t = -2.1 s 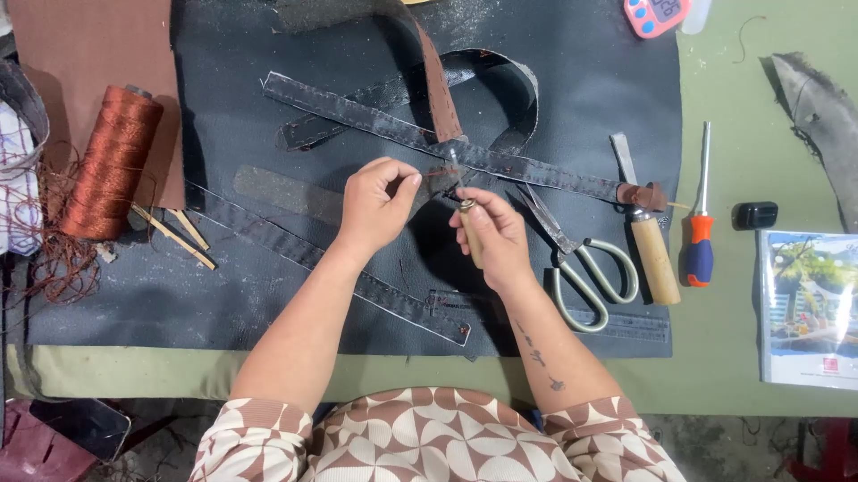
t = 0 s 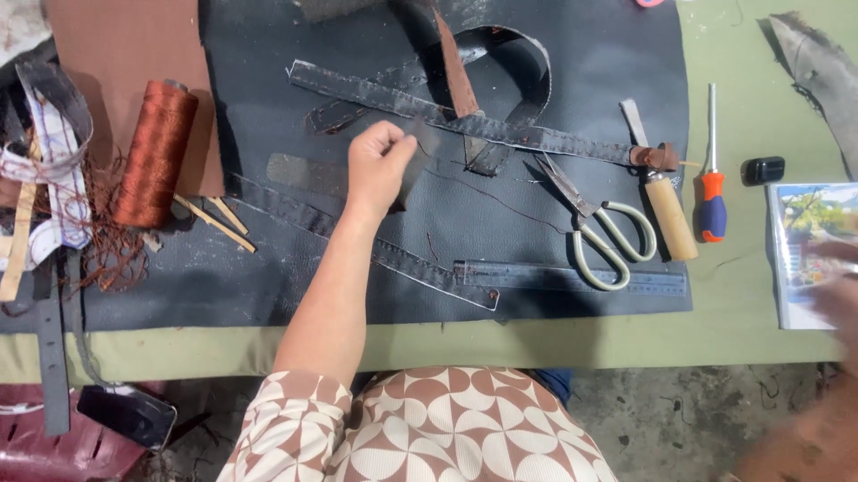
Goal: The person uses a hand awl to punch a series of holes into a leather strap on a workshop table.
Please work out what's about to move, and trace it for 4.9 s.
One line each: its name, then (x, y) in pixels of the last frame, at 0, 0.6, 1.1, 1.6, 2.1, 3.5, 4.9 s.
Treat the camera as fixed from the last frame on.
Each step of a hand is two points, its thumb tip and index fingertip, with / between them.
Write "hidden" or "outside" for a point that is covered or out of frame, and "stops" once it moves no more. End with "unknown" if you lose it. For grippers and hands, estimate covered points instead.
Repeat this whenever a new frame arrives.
brown leather strap with grey backing: (402, 181) (422, 180) (449, 167) (463, 159) (513, 173) (496, 154) (500, 162)
wooden-handled awl: hidden (479, 186) (492, 171) (614, 175) (619, 161) (456, 179) (454, 181)
left hand: (407, 139)/(410, 146) (421, 140)/(417, 144) (412, 131)/(405, 133) (395, 127)/(390, 117) (428, 156)/(442, 126) (406, 121)/(425, 133) (418, 135)/(425, 120)
right hand: (759, 264)/(772, 217) (445, 190)/(457, 164) (454, 178)/(461, 170) (611, 146)/(615, 133) (597, 187)/(619, 125) (454, 184)/(454, 150) (449, 184)/(448, 157)

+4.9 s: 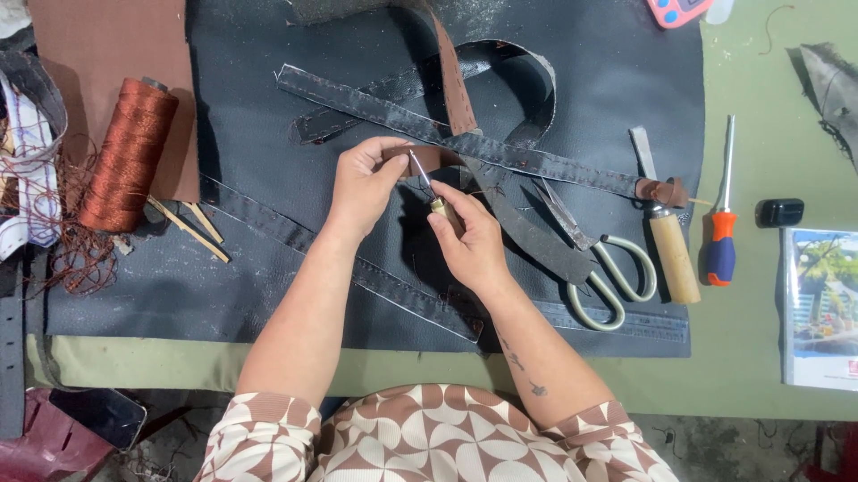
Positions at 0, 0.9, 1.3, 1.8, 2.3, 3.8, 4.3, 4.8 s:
brown leather strap with grey backing: (491, 191) (490, 189) (491, 190) (491, 192) (492, 190) (490, 188) (506, 186) (506, 178)
left hand: (405, 157)/(414, 142) (408, 159)/(415, 144) (409, 159)/(416, 145) (406, 159)/(412, 144) (409, 158)/(415, 146) (405, 159)/(413, 148) (409, 165)/(418, 159) (411, 163)/(420, 157)

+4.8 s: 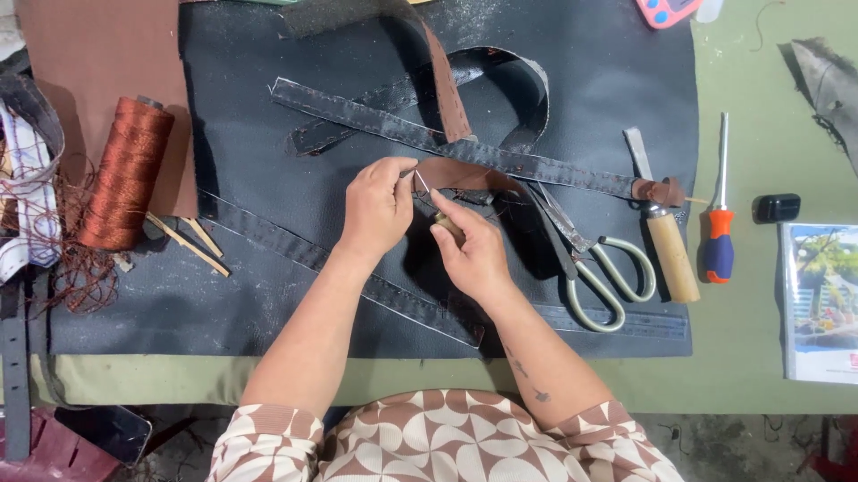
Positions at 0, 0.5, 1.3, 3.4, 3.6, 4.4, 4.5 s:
brown leather strap with grey backing: (501, 183) (500, 184) (501, 186) (477, 181) (477, 181) (477, 182) (478, 175)
left hand: (406, 172)/(414, 165) (408, 171)/(419, 164) (404, 164)/(411, 158) (386, 164)/(395, 152) (386, 166)/(395, 157) (390, 167)/(401, 150) (389, 167)/(397, 145)
right hand: (436, 229)/(435, 196) (438, 230)/(437, 195) (443, 234)/(454, 186) unknown

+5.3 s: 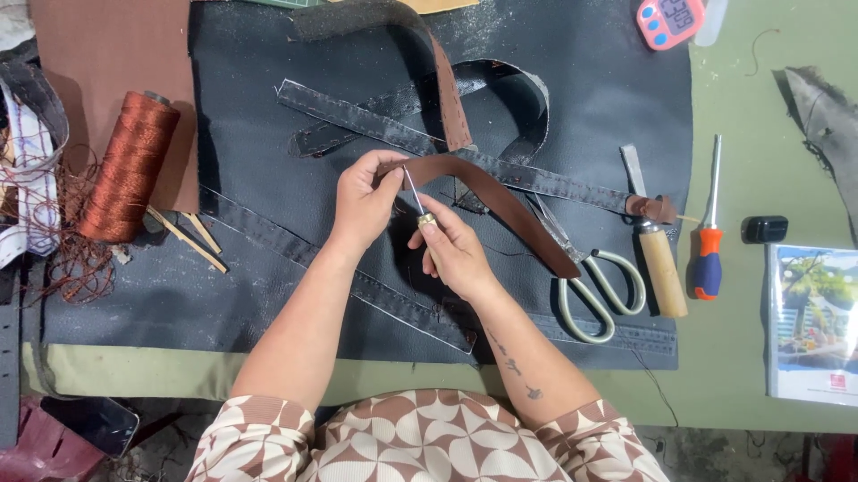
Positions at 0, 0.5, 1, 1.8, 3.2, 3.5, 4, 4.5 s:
brown leather strap with grey backing: (483, 183) (485, 187) (483, 186) (482, 189) (481, 201) (478, 192) stops

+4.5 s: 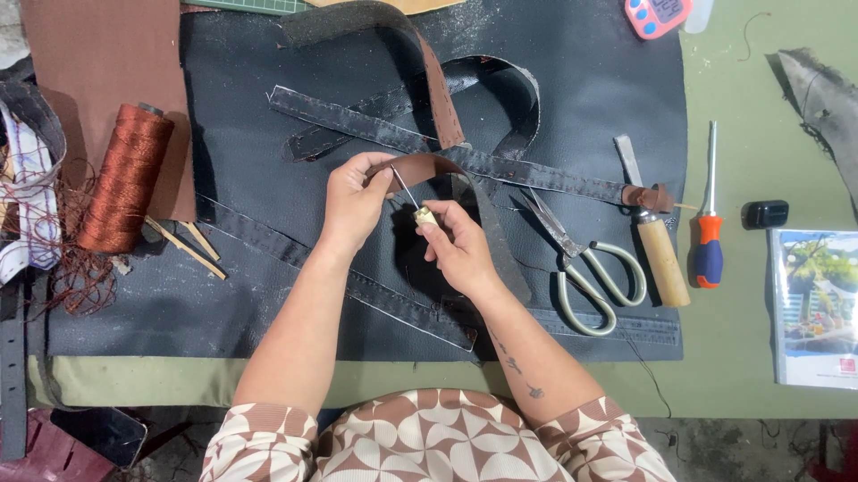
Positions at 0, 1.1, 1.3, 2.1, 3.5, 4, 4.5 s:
brown leather strap with grey backing: (472, 187) (469, 199) (476, 199) (476, 193) (467, 175) (455, 185) (455, 178)
left hand: (390, 172)/(400, 159) (389, 178)/(392, 182) (396, 181)/(398, 185) (402, 178)/(405, 185) (384, 167)/(371, 165) (374, 168)/(385, 179) (381, 168)/(382, 180)

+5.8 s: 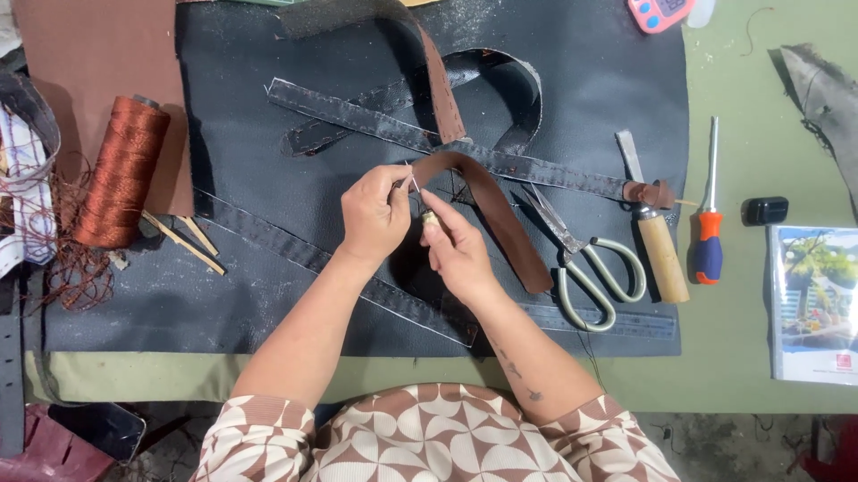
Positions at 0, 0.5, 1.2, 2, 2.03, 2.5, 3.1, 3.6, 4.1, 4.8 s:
brown leather strap with grey backing: (472, 171) (474, 173) (480, 174) (493, 172) (493, 172) (496, 177) (487, 184) (487, 182) (493, 175) (500, 188)
wooden-handled awl: (430, 221) (434, 227) (439, 230) (439, 219) (440, 219) (436, 228) (430, 238) (431, 240) (441, 235) (432, 237)
left hand: (404, 175)/(411, 172) (409, 178)/(414, 175) (419, 186)/(423, 182) (425, 188)/(423, 191) (426, 190)/(424, 194) (413, 183)/(417, 168) (407, 176)/(398, 162) (391, 160)/(405, 156) (432, 190)/(425, 184) (417, 186)/(418, 191)
right hand: (434, 227)/(426, 196) (437, 231)/(429, 196) (449, 227)/(430, 192) (437, 220)/(432, 203) (438, 218)/(432, 204) (432, 223)/(427, 204) (428, 228)/(416, 209) (426, 229)/(415, 210) (438, 219)/(430, 196) (430, 230)/(424, 198)

